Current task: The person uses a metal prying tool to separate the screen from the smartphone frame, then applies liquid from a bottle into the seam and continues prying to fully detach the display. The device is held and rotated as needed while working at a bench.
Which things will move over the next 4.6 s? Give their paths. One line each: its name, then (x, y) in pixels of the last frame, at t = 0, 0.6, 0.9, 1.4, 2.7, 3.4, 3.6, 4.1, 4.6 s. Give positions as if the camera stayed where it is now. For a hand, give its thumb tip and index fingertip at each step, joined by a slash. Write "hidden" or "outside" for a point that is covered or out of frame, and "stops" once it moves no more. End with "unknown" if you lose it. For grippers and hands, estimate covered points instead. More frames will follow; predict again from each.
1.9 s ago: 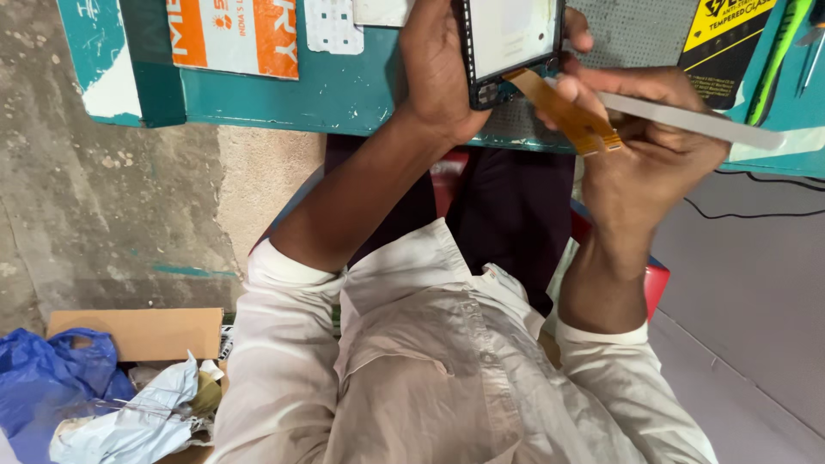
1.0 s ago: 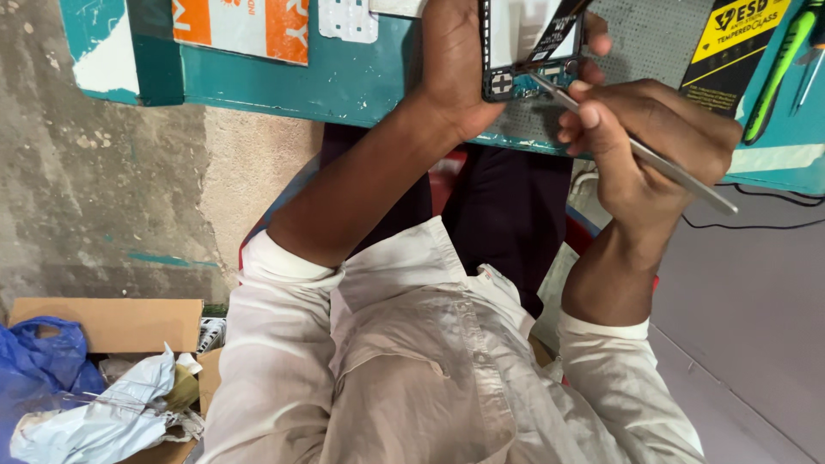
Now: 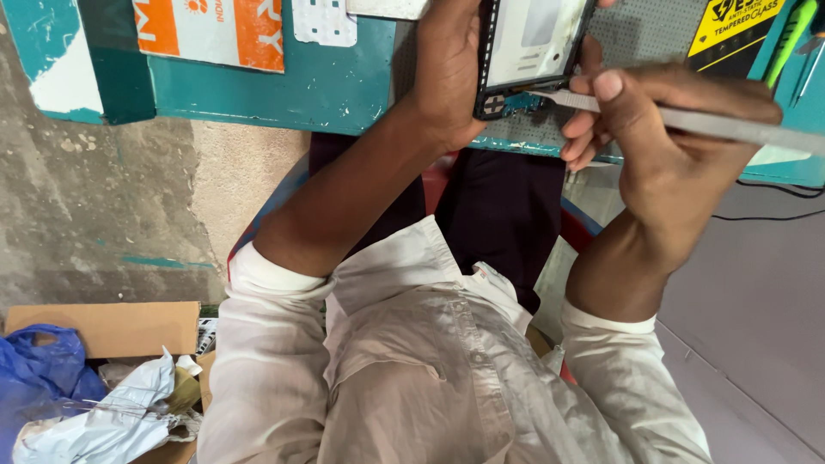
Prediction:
black smartphone with orange flex cable: (534, 44) (546, 41) (545, 36) (532, 42) outside (556, 0) outside (500, 24) (488, 46)
metal tweezers: (683, 120) (663, 163) (655, 204) (661, 190) (642, 198) (637, 167) (642, 161) (668, 154) (663, 150)
left hand: outside/(592, 22) outside/(587, 2) outside/(592, 4) outside/(580, 20) outside (531, 84)/outside (545, 96)/outside outside outside/(535, 21)
right hand: (611, 66)/(593, 82) (596, 100)/(584, 122) (584, 131)/(580, 120) (584, 110)/(576, 108) (556, 147)/(573, 128) (551, 152)/(572, 123) (555, 150)/(579, 113) (590, 116)/(592, 103) (608, 129)/(642, 113)

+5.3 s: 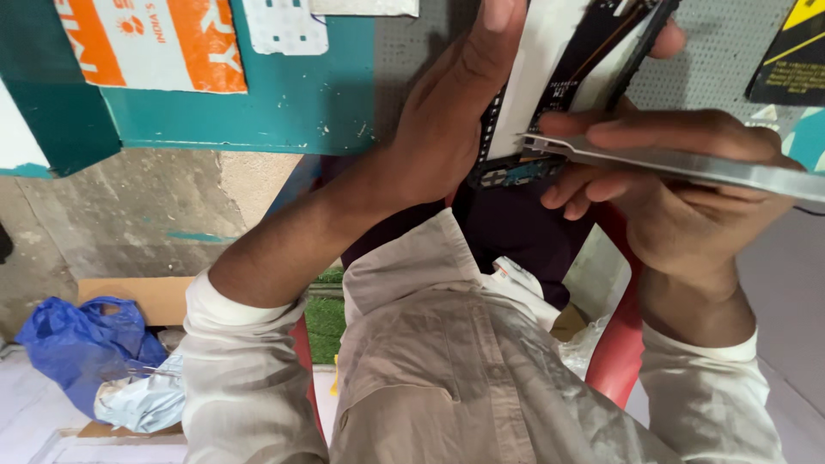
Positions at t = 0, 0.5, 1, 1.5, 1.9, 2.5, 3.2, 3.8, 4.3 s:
black smartphone with orange flex cable: (571, 67) (573, 86) (565, 86) (566, 78) (577, 71) (563, 65) (554, 78) (548, 90) (555, 95)
metal tweezers: (683, 164) (691, 119) (698, 160) (705, 247) (693, 283) (746, 200) (713, 234) (703, 312) (698, 318)
left hand: (478, 26)/(592, 31) (573, 171)/(575, 56) (562, 117)/(550, 82) (563, 119)/(552, 65) (559, 126)/(557, 73) (527, 113)/(540, 28) (558, 175)/(563, 113) (542, 185)/(551, 121) (544, 179)/(557, 132)
right hand: (602, 143)/(608, 129) (691, 126)/(653, 99) (713, 203)/(691, 139) (630, 218)/(660, 184) (589, 229)/(628, 198) (716, 183)/(749, 160) (630, 215)/(680, 186) (586, 246)/(629, 211) (589, 266)/(619, 221)

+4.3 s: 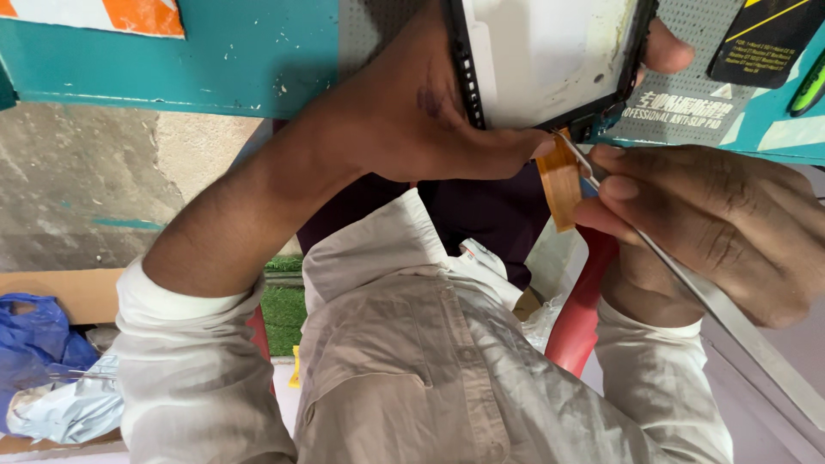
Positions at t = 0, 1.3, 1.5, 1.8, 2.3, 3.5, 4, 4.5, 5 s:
black smartphone with orange flex cable: (552, 54) (532, 54) (529, 51) (522, 53) (500, 60) (538, 78) (546, 74) (536, 50) (528, 31)
metal tweezers: (696, 284) (671, 236) (662, 230) (653, 229) (601, 238) (555, 117) (554, 119) (566, 101) (555, 96)
left hand: (538, 147)/(553, 96) outside/(541, 9) outside outside/(525, 3) outside/(540, 38) outside/(599, 45) (541, 23)/(609, 22) unknown
right hand: (582, 238)/(615, 190) (576, 149)/(594, 132) (542, 161)/(576, 140) (526, 156)/(562, 132) (494, 165)/(533, 145) (622, 143)/(589, 126) (612, 135)/(594, 111) (625, 110)/(602, 105) (561, 115)/(578, 96)

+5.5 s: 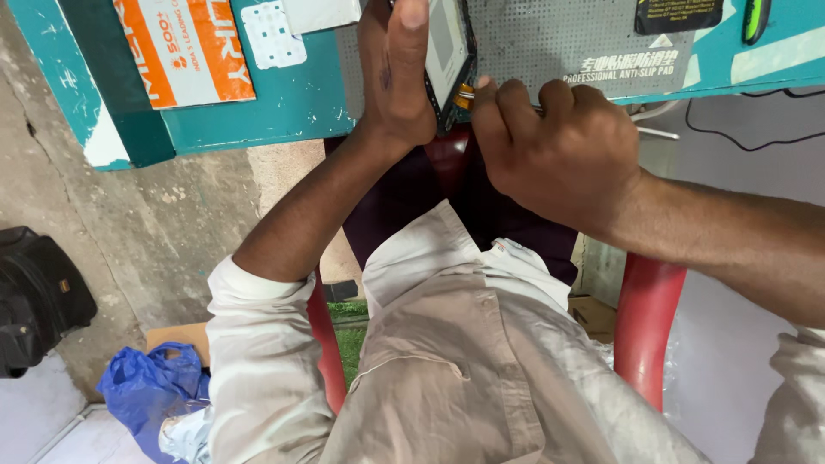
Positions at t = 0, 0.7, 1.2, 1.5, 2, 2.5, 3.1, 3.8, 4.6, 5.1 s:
black smartphone with orange flex cable: (447, 52) (457, 49) (483, 54) (487, 58) (498, 65) (514, 56) (488, 66) (518, 95) (529, 79) (510, 69)
metal tweezers: (567, 113) (479, 89) (513, 87) (535, 85) (546, 91) (578, 100) (598, 140) (592, 150) (603, 144) (603, 148)
left hand: (422, 36)/outside (434, 7)/(445, 14) outside/(489, 16) outside/(473, 28) outside/(484, 37) (514, 6)/outside (446, 93)/(424, 13) (417, 169)/(452, 82) (383, 135)/(471, 48) (352, 83)/outside
right hand: (495, 100)/(508, 100) (503, 105)/(504, 96) (540, 76)/(519, 82) (528, 89)/(526, 81) (519, 102)/(523, 85) (518, 106)/(545, 67) (532, 151)/(538, 133) (536, 177)/(535, 151) (549, 170)/(553, 157) (551, 173)/(550, 151)

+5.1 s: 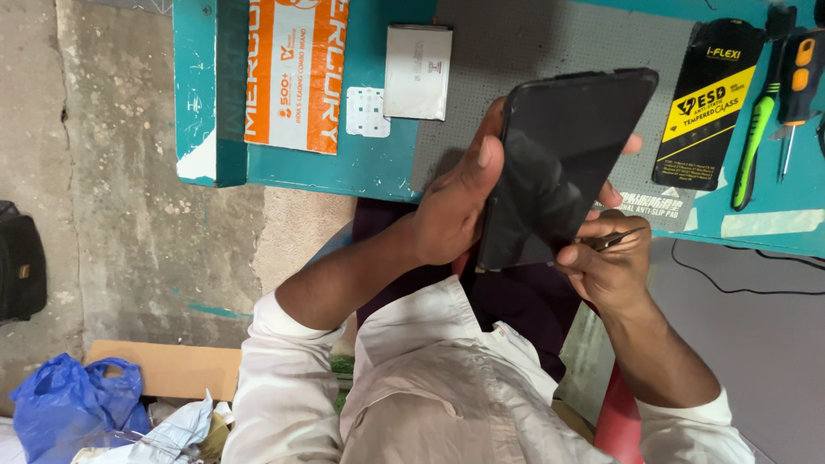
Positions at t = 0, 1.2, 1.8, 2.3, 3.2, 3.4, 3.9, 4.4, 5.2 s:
black smartphone with orange flex cable: (562, 165) (556, 151) (547, 149) (546, 154) (557, 169) (556, 172) (552, 174) (540, 167) (494, 124)
metal tweezers: (608, 240) (621, 223) (616, 227) (615, 232) (629, 234) (626, 236) (620, 237) (619, 221) (614, 147)
left hand: (481, 148)/(564, 98) (489, 108)/(571, 97) (479, 97)/(568, 97) (478, 105)/(566, 104) (491, 118)/(568, 129) (489, 121)/(565, 127) (486, 120)/(564, 124) (461, 109)/(566, 133) (412, 72)/(544, 85)
right hand: (565, 251)/(566, 233) (616, 227)/(574, 202) (566, 229)/(569, 223) (568, 224)/(571, 218) (569, 225)/(576, 225) (567, 226)/(575, 226) (562, 224)/(575, 229) (572, 217)/(584, 193) (618, 107)/(609, 95)

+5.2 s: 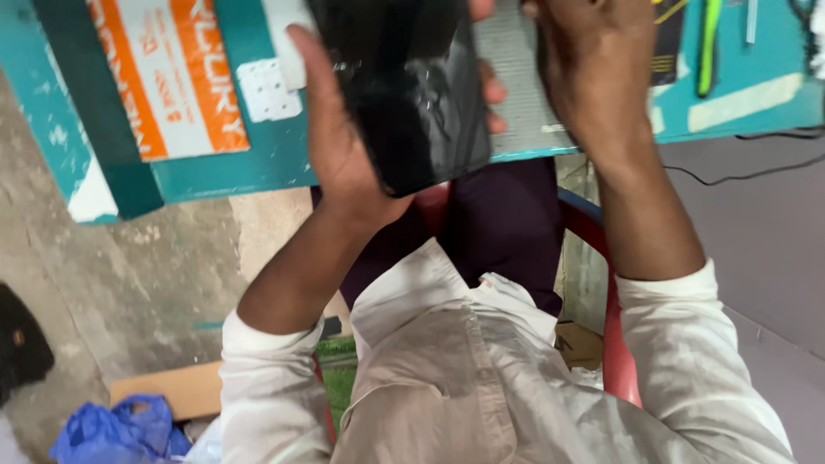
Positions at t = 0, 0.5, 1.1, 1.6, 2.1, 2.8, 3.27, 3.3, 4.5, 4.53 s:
black smartphone with orange flex cable: (402, 77) (356, 38) (339, 23) (336, 24) (348, 38) (383, 98) (392, 74) (395, 74) (435, 67) (440, 69)
metal tweezers: (565, 62) (551, 8) stops
small thin metal blade: hidden hidden hidden hidden (707, 90) (699, 124) (713, 117) (713, 118) (611, 125) (606, 135)
left hand: (286, 41)/(446, 13) (263, 42)/outside (247, 48)/outside (239, 55)/(392, 23) (248, 64)/(390, 19) (290, 94)/(433, 52) (285, 60)/(457, 27) (288, 59)/(456, 23) (322, 21)/(472, 9) (330, 18)/(479, 19)

